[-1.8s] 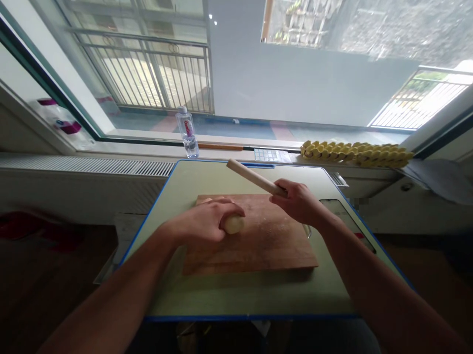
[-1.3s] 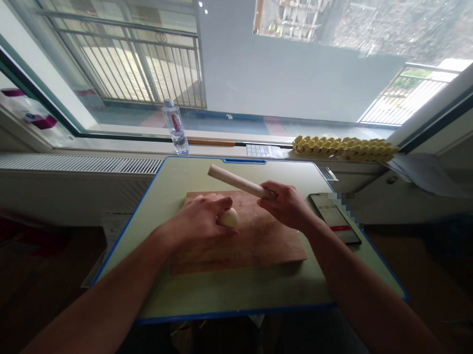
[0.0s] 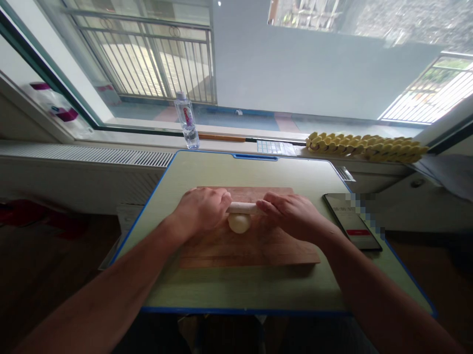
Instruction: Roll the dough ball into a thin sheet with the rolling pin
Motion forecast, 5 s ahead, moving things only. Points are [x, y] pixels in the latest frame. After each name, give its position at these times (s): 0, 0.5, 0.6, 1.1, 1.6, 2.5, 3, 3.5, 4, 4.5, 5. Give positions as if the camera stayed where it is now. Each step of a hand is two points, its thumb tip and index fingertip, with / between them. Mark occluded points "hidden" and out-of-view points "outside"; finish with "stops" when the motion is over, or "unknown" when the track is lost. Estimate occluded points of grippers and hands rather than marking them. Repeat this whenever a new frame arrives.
wooden rolling pin: [240, 207] [243, 208] [241, 212] [246, 213] [244, 212] [251, 233] [254, 232] [253, 236] [250, 244] [251, 256] [246, 247]
left hand: [227, 194]/[221, 206] [228, 194]/[218, 208] [226, 197]/[216, 213] [231, 197]/[230, 197] [231, 197]/[234, 195] [224, 221]/[228, 210] [222, 210]/[230, 203] [228, 217]/[221, 234] [221, 226]/[222, 225] [224, 239]/[226, 233] [221, 228]/[225, 219]
right hand: [258, 202]/[270, 214] [258, 217]/[275, 216] [258, 220]/[274, 218] [266, 208]/[269, 213] [266, 214]/[260, 207] [280, 226]/[278, 226] [297, 234]/[291, 233] [289, 228]/[293, 235] [281, 231]/[274, 229] [282, 252]/[276, 237] [261, 241]/[260, 231]

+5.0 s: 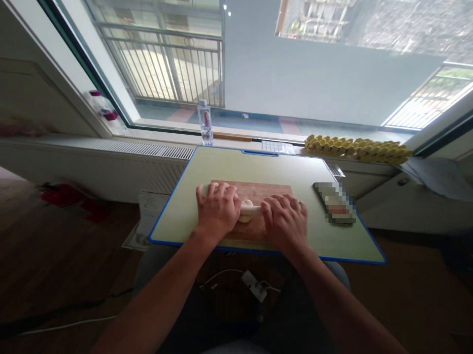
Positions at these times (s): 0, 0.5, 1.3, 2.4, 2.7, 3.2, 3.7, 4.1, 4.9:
left hand: [236, 196]/[238, 193] [237, 188]/[240, 181] [237, 198]/[238, 193] [238, 198]/[240, 193] [236, 200]/[240, 195] [235, 202]/[236, 198] [235, 191]/[236, 192] stops
right hand: [263, 205]/[263, 202] [263, 195]/[261, 190] [263, 209]/[267, 202] [261, 211]/[263, 204] [259, 219]/[260, 211] [255, 220]/[261, 211] [256, 204]/[262, 202] [257, 208]/[261, 203] [257, 209]/[263, 203]

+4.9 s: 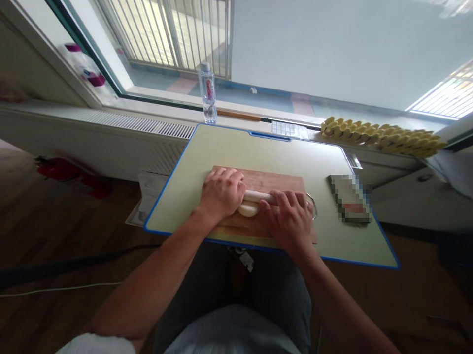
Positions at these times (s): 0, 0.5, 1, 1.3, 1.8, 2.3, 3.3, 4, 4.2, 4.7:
wooden rolling pin: [256, 197] [256, 197] [256, 198] [258, 205] [257, 205] [257, 209] [257, 217] [259, 206] [259, 203] [256, 194]
left hand: [240, 183]/[243, 182] [239, 182]/[243, 182] [239, 183]/[244, 180] [237, 188]/[242, 183] [237, 188]/[242, 186] [237, 189]/[243, 183] [235, 196]/[243, 187] [240, 187]/[243, 182] [241, 186]/[245, 177] [244, 173]/[247, 168]
right hand: [263, 203]/[270, 195] [264, 202]/[269, 196] [264, 204]/[270, 198] [270, 209]/[269, 204] [273, 212]/[269, 203] [268, 218]/[270, 205] [271, 224]/[273, 205] [266, 212]/[269, 202] [262, 209]/[269, 191] [266, 186]/[268, 177]

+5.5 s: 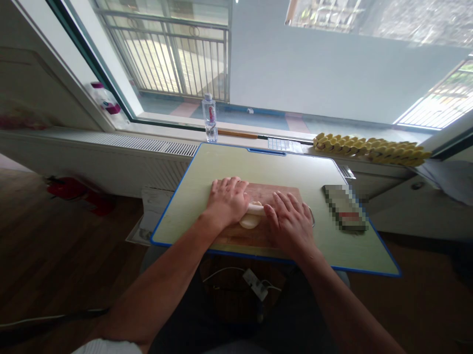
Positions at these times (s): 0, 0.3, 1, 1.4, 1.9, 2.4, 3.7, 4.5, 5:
wooden rolling pin: [257, 210] [258, 215] [263, 227] [265, 234] [259, 215] [256, 204] [259, 220] [257, 211] [258, 215]
left hand: [246, 192]/[247, 184] [246, 199]/[246, 189] [247, 217]/[248, 199] [245, 229]/[247, 205] [246, 203]/[245, 188] [246, 188]/[246, 178] [247, 210]/[247, 198] [247, 196]/[246, 186] [245, 204]/[245, 194]
right hand: [268, 207]/[272, 194] [270, 215]/[273, 198] [272, 238]/[276, 212] [272, 247]/[276, 220] [267, 211]/[270, 198] [265, 191]/[267, 183] [268, 219]/[271, 202] [266, 205]/[271, 192] [265, 215]/[273, 197]

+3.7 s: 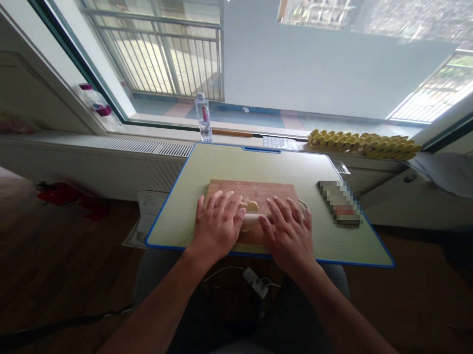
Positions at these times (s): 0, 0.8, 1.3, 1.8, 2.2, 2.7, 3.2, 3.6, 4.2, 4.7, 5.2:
wooden rolling pin: [254, 218] [252, 209] [253, 213] [250, 196] [252, 202] [257, 216] [260, 221] [259, 222] [257, 208] [250, 203] [253, 204]
left hand: [242, 209]/[242, 197] [242, 195]/[241, 185] [240, 203]/[240, 192] [239, 180]/[238, 174] [240, 191]/[240, 183] [238, 221]/[238, 199] [237, 233]/[239, 208] [236, 236]/[238, 210] [240, 205]/[237, 186] [237, 182]/[232, 175] [240, 187]/[237, 179]
right hand: [264, 216]/[266, 200] [261, 203]/[266, 190] [261, 213]/[269, 194] [259, 186]/[264, 179] [262, 202]/[267, 188] [264, 234]/[269, 209] [263, 246]/[275, 219] [261, 250]/[275, 221] [251, 224]/[268, 196] [255, 192]/[259, 184] [262, 191]/[265, 182]

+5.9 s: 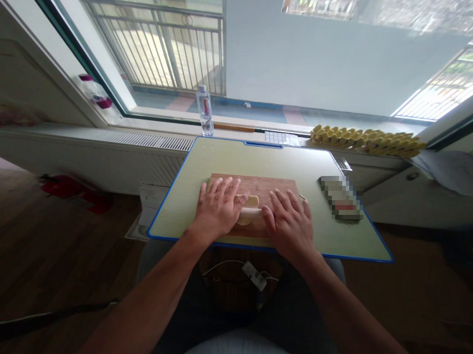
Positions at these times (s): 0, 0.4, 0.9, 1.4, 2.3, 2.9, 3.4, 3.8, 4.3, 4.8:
wooden rolling pin: [255, 212] [253, 202] [253, 202] [254, 211] [254, 218] [252, 203] [251, 196] [250, 193] [251, 196] [252, 206]
left hand: [244, 196]/[239, 180] [245, 182]/[240, 173] [243, 181]/[238, 172] [243, 193]/[239, 180] [242, 207]/[238, 188] [241, 184]/[238, 174] [241, 174]/[238, 168] [240, 170]/[236, 168] [240, 173]/[238, 169] [241, 186]/[238, 176]
right hand: [266, 207]/[270, 193] [263, 191]/[267, 182] [265, 191]/[269, 181] [265, 204]/[272, 190] [265, 217]/[271, 199] [262, 191]/[266, 182] [261, 181]/[265, 172] [260, 177]/[264, 169] [265, 184]/[264, 176] [265, 200]/[268, 188]

